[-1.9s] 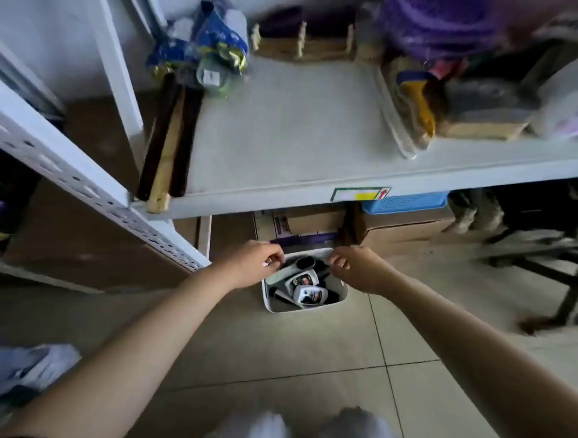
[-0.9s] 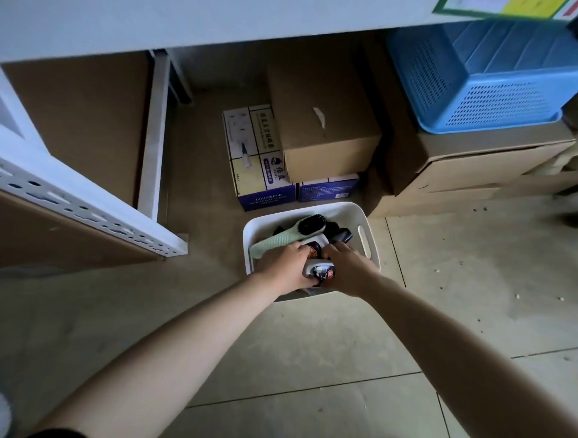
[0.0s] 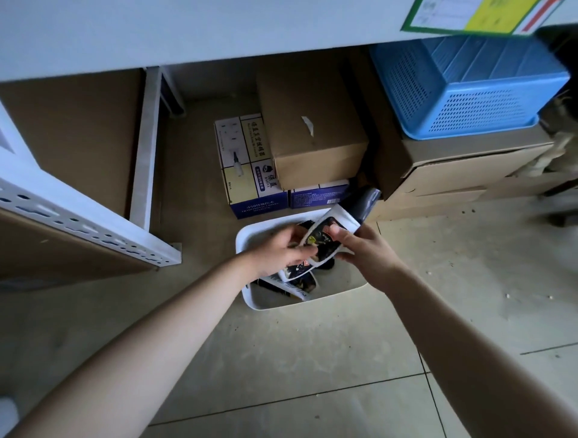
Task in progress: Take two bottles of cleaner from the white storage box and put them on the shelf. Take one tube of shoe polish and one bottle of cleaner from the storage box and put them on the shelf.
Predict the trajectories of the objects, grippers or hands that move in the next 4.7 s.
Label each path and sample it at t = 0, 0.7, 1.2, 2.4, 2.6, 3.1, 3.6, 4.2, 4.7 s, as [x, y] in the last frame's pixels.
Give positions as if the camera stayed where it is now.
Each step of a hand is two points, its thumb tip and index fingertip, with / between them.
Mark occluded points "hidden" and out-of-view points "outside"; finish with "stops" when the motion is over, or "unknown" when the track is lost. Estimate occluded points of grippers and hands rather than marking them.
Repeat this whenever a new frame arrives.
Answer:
white cleaner bottle with black cap: [336, 227] [361, 235] [369, 226] outside outside outside stops
white cleaner bottle with black cap: [299, 268] [316, 254] [304, 237] outside outside outside stops
pale green brush with black bristles: [281, 237] [281, 237] [281, 237] [281, 237] [281, 237] [281, 237] [284, 238] [287, 238] [318, 232]
left hand: [316, 249]/[317, 240] [308, 261]/[313, 238] [315, 250]/[312, 229] outside outside unknown
right hand: [329, 229]/[323, 223] [348, 242]/[355, 237] [357, 235]/[364, 217] outside outside outside [342, 189]/[330, 162] [309, 264]/[309, 244] [299, 237]/[299, 251]

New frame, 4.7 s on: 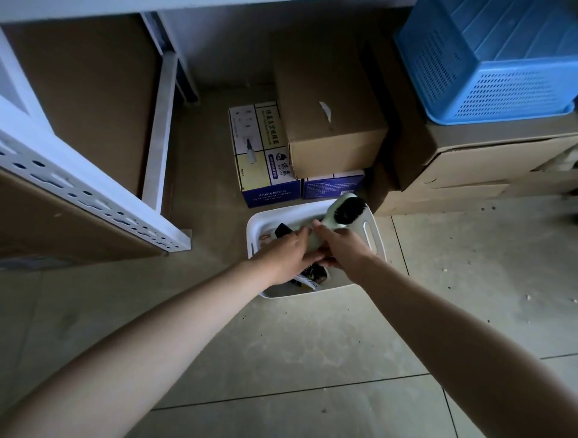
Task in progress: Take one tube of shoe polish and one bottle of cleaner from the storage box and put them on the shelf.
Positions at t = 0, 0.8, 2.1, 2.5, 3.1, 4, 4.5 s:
white cleaner bottle with black cap: [312, 270] [312, 270] [304, 228] [362, 193] hidden hidden hidden
black and yellow shoe polish tube: [304, 281] [299, 263] [264, 207] [305, 187] hidden outside outside
pale green brush with black bristles: [331, 221] [322, 235] hidden [338, 250] stops
left hand: [324, 253]/[310, 239] [287, 263]/[296, 252] [283, 225]/[269, 204] [324, 221]/[308, 173] unknown
right hand: [313, 225]/[311, 240] [336, 240]/[327, 217] [299, 229]/[310, 219] [346, 196]/[346, 181] unknown

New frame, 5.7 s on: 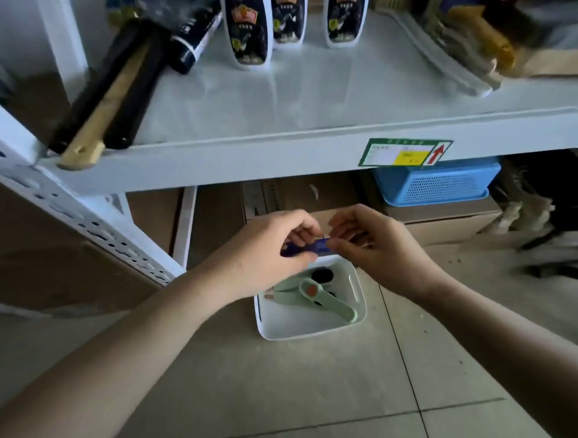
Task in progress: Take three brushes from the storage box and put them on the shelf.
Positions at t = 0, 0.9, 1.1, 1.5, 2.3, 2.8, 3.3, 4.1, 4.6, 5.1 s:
pale green brush with black bristles: [327, 301] [325, 291] [329, 287] [330, 284] [388, 258] [452, 95] [391, 82] [392, 75] [380, 117] [380, 117]
pale green brush with orange loop: [291, 297] [291, 297] [308, 298] [310, 302] [305, 273] [320, 86] [327, 86] [335, 78] [336, 83] [336, 83]
pale green brush with orange loop: [300, 281] [300, 281] [300, 281] [300, 281] [300, 281] [300, 281] [300, 281] [300, 281] [300, 281] [313, 280]
left hand: [316, 255]/[323, 237] [297, 307]/[297, 292] [295, 308]/[297, 293] [299, 304]/[298, 293] [286, 268]/[285, 268] [303, 97]/[321, 102] [340, 79]/[314, 95] [381, 100]/[359, 60] [300, 278]/[303, 273] [301, 290]/[300, 282]
right hand: [326, 242]/[329, 227] [329, 303]/[333, 286] [333, 298]/[338, 288] [342, 292]/[343, 289] [382, 259]/[386, 269] [458, 82]/[451, 83] [385, 85]/[409, 63] [392, 69]/[417, 48] [345, 278]/[345, 272] [355, 293]/[357, 278]

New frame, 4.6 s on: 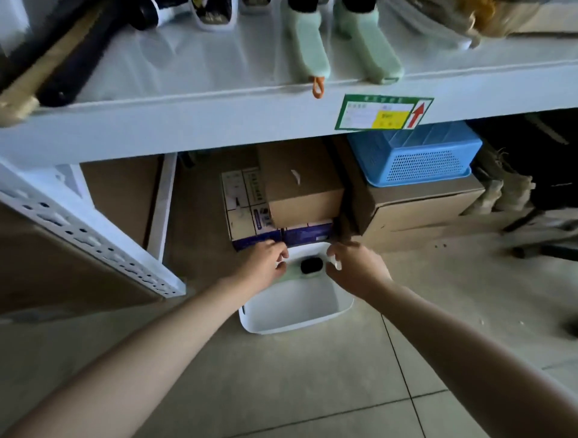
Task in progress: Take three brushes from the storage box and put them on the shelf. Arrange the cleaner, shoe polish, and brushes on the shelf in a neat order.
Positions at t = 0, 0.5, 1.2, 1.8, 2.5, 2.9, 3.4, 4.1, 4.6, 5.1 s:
white cleaner bottle with black cap: [256, 5] [256, 5] [256, 5] [256, 5] [256, 5] [256, 5] [256, 5] outside outside outside
white cleaner bottle with black cap: [215, 13] [215, 13] [215, 13] [215, 13] [215, 13] [215, 13] outside outside outside outside
pale green brush with orange loop: [309, 38] [309, 38] [309, 38] [309, 38] [306, 39] [305, 28] outside stops
pale green brush with orange loop: [298, 269] [298, 267] [311, 256] [337, 41] [265, 30] [264, 41] stops
left hand: [282, 264]/[285, 258] [285, 279]/[285, 272] [298, 280]/[288, 260] [340, 122]/[319, 97] [279, 47]/[263, 68] [269, 31]/[237, 50] outside outside outside outside
right hand: [328, 261]/[329, 255] [340, 278]/[343, 263] [340, 268]/[336, 261] [327, 63]/[326, 86] [297, 10]/outside [287, 10]/outside outside outside outside outside

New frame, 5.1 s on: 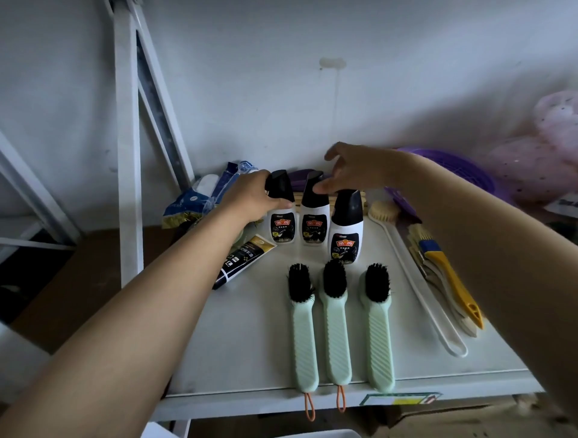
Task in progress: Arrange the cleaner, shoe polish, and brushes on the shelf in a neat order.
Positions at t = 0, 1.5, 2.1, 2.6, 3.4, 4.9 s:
black and yellow shoe polish tube: [242, 259] [242, 259] [236, 264] [267, 236] [248, 216] [248, 219]
pale green brush with orange loop: [336, 322] [336, 322] [336, 322] [336, 322] [336, 322] [281, 309]
pale green brush with orange loop: [303, 327] [303, 327] [303, 327] [303, 327] [303, 327] [234, 312]
left hand: [293, 204]/[278, 187] [261, 241]/[246, 216] [244, 277]/[225, 275] [274, 252]/[266, 231] [258, 227]/[246, 216] [255, 309]/[228, 303]
right hand: [311, 189]/[324, 160] [366, 189]/[376, 165] [280, 252]/[275, 244] [273, 237]/[275, 235] [281, 269]/[280, 258] [271, 307]/[291, 263]

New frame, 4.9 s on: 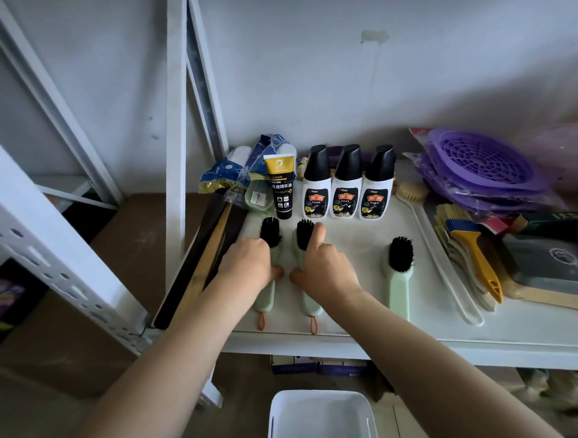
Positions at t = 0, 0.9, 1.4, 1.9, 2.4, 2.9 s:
pale green brush with black bristles: [399, 280] [395, 290] [361, 274] [343, 271] stops
pale green brush with orange loop: [267, 265] [270, 250] stops
left hand: [282, 268]/[259, 261] [327, 276]/[300, 251] [320, 277]/[298, 260] [319, 277]/[297, 264] [322, 276]/[289, 261] [309, 260]/[294, 260]
right hand: [297, 267]/[318, 230] [375, 247]/[411, 238] [340, 252]/[365, 230] [323, 251]/[349, 227] [324, 249]/[357, 226] [352, 251]/[357, 225]

